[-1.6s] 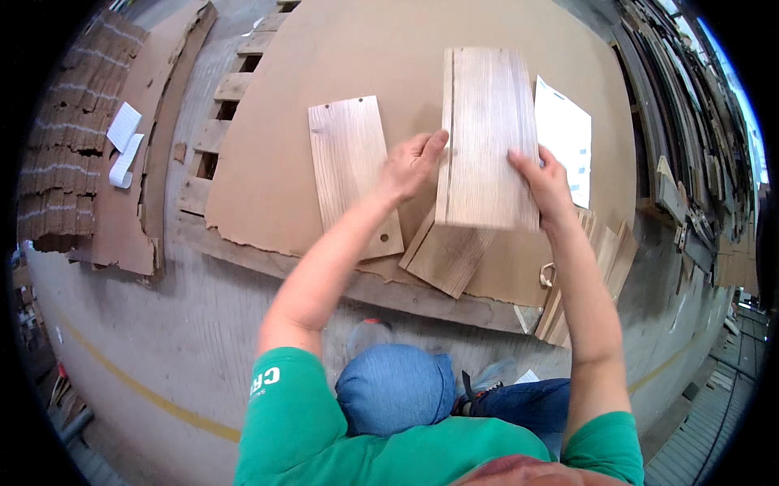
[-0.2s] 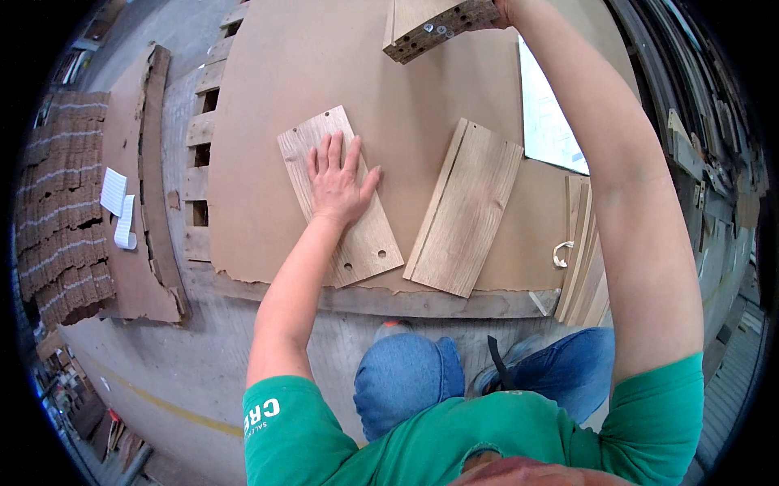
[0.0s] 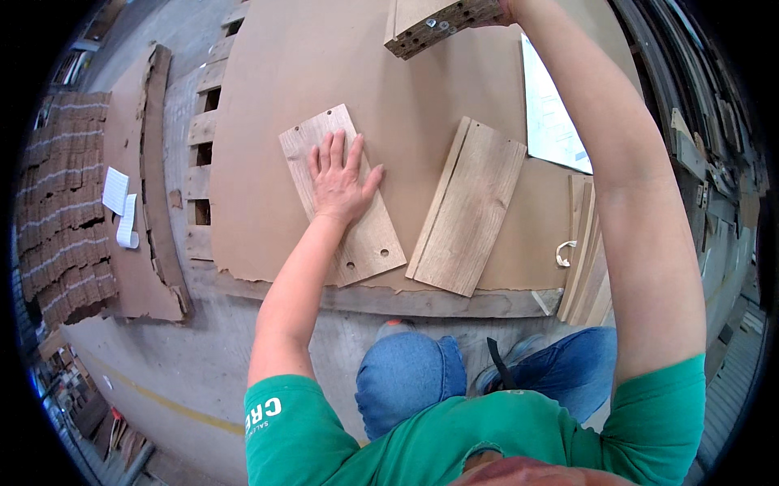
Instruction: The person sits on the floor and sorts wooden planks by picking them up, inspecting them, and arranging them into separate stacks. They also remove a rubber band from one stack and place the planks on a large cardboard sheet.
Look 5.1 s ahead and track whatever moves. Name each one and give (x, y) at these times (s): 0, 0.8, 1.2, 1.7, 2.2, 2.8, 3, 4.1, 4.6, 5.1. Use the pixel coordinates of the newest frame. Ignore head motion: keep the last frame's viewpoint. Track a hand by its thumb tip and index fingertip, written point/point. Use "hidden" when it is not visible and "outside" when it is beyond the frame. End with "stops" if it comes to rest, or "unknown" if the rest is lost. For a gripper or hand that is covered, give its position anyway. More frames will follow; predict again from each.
stack of grooved wooden planks: (441, 19) (438, 29) (432, 38) stops
grooved wooden plank: (466, 205) (466, 205) (466, 205) (466, 205) (466, 206) (421, 220) (361, 215) (298, 199) (290, 206) (308, 228)
right hand: outside outside (443, 43)/(454, 53) (458, 99)/(462, 83) (491, 212)/(495, 212) (468, 230)/(458, 208) (409, 247)/(404, 220) (459, 270)/(448, 259) (626, 283)/(624, 276) (622, 284)/(621, 276)

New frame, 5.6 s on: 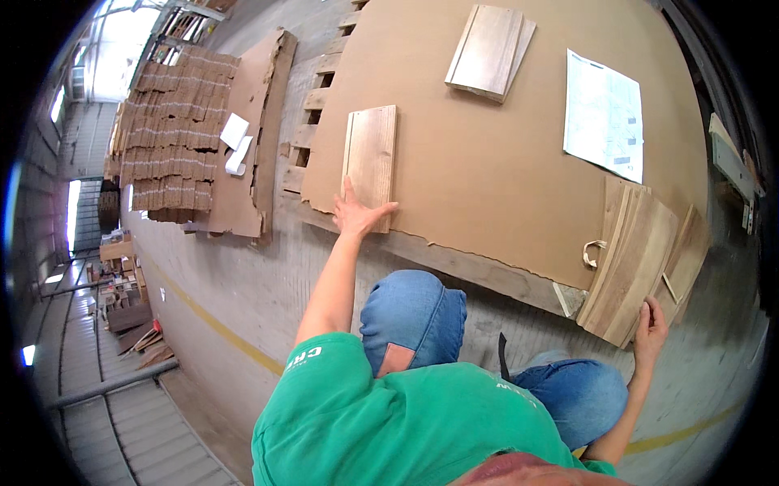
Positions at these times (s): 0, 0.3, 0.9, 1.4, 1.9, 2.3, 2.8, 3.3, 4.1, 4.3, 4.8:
grooved wooden plank: (370, 164) (374, 161) (523, 177) (534, 181) (524, 163) (531, 182) (531, 180) (530, 174) (533, 182) stops
left hand: (392, 208)/(344, 178) (390, 203)/(343, 180) (519, 234)/(483, 167) (506, 176)/(513, 180) (500, 174)/(498, 166) (518, 225)/(497, 206) (530, 244)/(513, 223) (524, 250)/(508, 224) (528, 245)/(512, 227) (557, 254)/(544, 245) (584, 298)/(574, 281)
right hand: (646, 306)/(648, 297) (649, 263)/(650, 254) (532, 183)/(525, 183) (564, 167)/(543, 166) (562, 166)/(549, 169) (549, 213)/(548, 211) (553, 212)/(561, 210) (540, 203)/(543, 184) (569, 204)/(569, 194) (656, 234)/(656, 224) (646, 313)/(646, 309)

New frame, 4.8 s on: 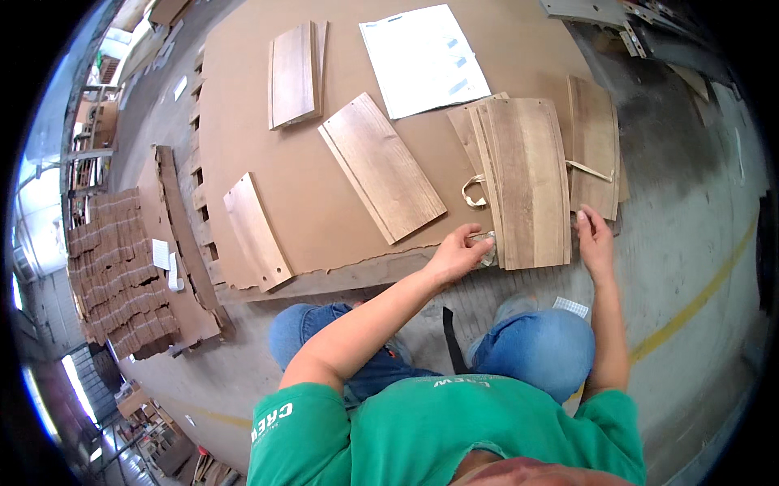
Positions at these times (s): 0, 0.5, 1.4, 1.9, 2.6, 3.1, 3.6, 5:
bunch of two-tone wooden planks: (531, 182) (527, 182) (527, 177) (526, 175) (534, 180) (549, 198) (551, 207) (469, 217)
left hand: (491, 241)/(479, 229) (507, 268)/(493, 238) (509, 261)/(499, 235) (511, 257)/(498, 233) (509, 248)/(498, 220) (501, 255)/(488, 231) (506, 239)/(495, 227) (469, 228)/(465, 220)
right hand: (580, 214)/(581, 208) (564, 219)/(568, 209) (565, 221)/(570, 212) (564, 222)/(570, 213) (562, 223)/(564, 213) (573, 227)/(562, 227) (584, 224)/(564, 228) (511, 249)/(515, 228)

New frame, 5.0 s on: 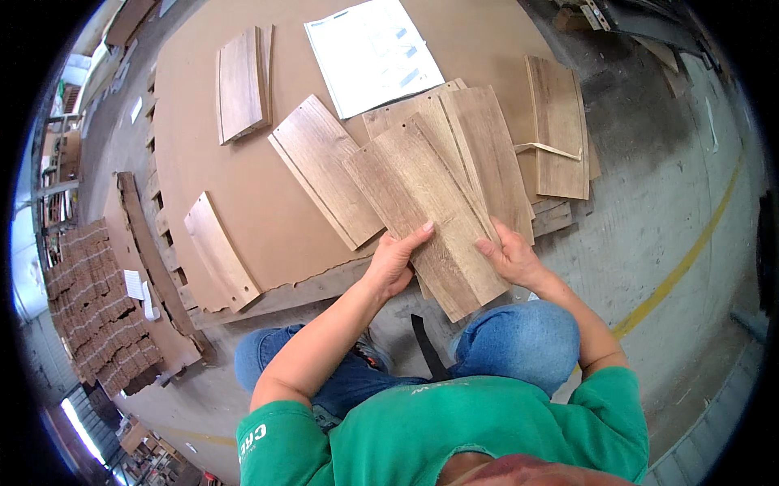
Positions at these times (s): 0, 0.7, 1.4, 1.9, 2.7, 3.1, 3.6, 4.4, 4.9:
bunch of two-tone wooden planks: (428, 216) (415, 217) (344, 204) (365, 207) (378, 202) (383, 206) (396, 202) (408, 202) (407, 206)
wooden plank with groove and holes: (559, 126) (559, 126) (559, 126) (580, 122) (573, 156) (560, 153) (533, 156) (519, 172) (545, 185)
beige rubber band: (548, 149) (548, 149) (548, 149) (562, 140) (476, 127) stops
left hand: (432, 226)/(429, 217) (413, 228)/(415, 219) (327, 205)/(324, 197) (348, 213)/(340, 202) (368, 206)/(364, 195) (370, 206)/(365, 198) (387, 206)/(381, 192) (402, 208)/(389, 194) (402, 212)/(388, 204)
right hand: (480, 242)/(482, 219) (467, 242)/(464, 222) (547, 173)/(588, 152) (584, 178)/(598, 158) (638, 222)/(584, 174) (627, 220)/(573, 173) (612, 249)/(558, 196) (617, 252)/(556, 210) (614, 261)/(559, 218)

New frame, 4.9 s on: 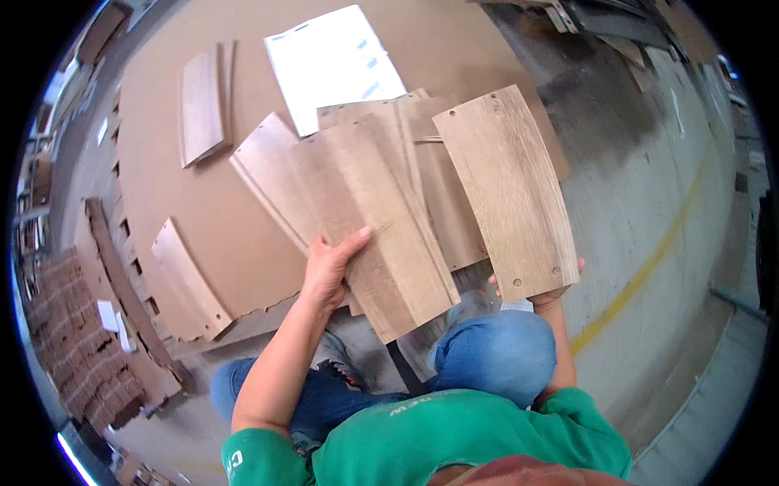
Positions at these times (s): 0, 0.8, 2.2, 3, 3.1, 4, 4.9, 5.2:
bunch of two-tone wooden planks: (372, 225) (369, 223) (328, 252) (326, 226) (322, 225) (289, 204) (250, 182) (255, 182)
wooden plank with groove and holes: (511, 192) (527, 180) (529, 173) (546, 160) (539, 157) (422, 176) (344, 203) (346, 223)
left hand: (368, 232)/(353, 223) (357, 231)/(344, 221) (310, 247)/(306, 238) (304, 228)/(301, 213) (303, 229)/(299, 213) (281, 211)/(294, 192) (281, 203)/(297, 188) (293, 217)/(311, 198)
right hand: (587, 260)/(527, 223) (565, 233)/(549, 229) (518, 240)/(557, 201) (625, 229)/(541, 181) (627, 228)/(538, 178) (589, 236)/(460, 223) (437, 260)/(424, 237) (426, 280)/(443, 269)

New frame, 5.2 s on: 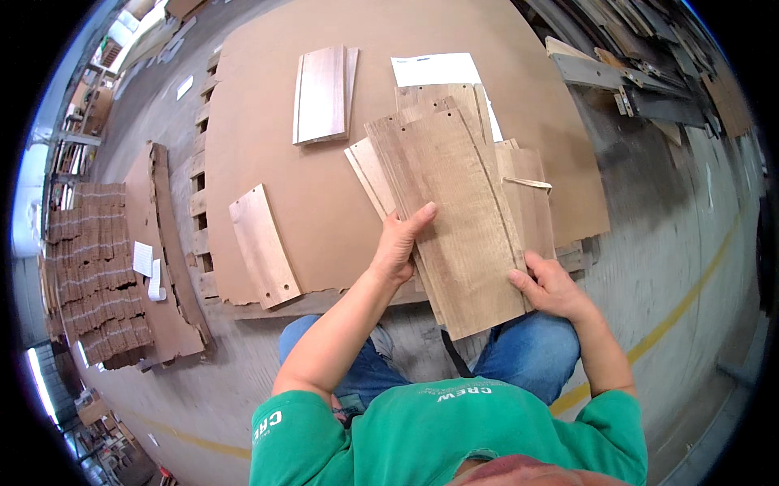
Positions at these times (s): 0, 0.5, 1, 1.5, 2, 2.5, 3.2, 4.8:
bunch of two-tone wooden planks: (396, 170) (397, 173) (420, 206) (419, 202) (381, 176) (396, 206) (346, 247) (334, 237)
wooden plank with groove and holes: (464, 221) (460, 227) (526, 195) (548, 186) (451, 216) (449, 221) (439, 212) (424, 177)
left hand: (431, 204)/(431, 198) (434, 212)/(436, 203) (385, 178)/(402, 181) (378, 173)/(396, 175) (395, 185)/(418, 199) (421, 212)/(418, 223) (342, 210)/(387, 209) (322, 192)/(369, 182)
right hand: (512, 277)/(521, 273) (511, 278)/(522, 283) (573, 225)/(556, 222) (587, 217)/(572, 211) (495, 258)/(494, 244) (484, 262)/(485, 247) (457, 192)/(466, 185) (466, 175)/(459, 180)

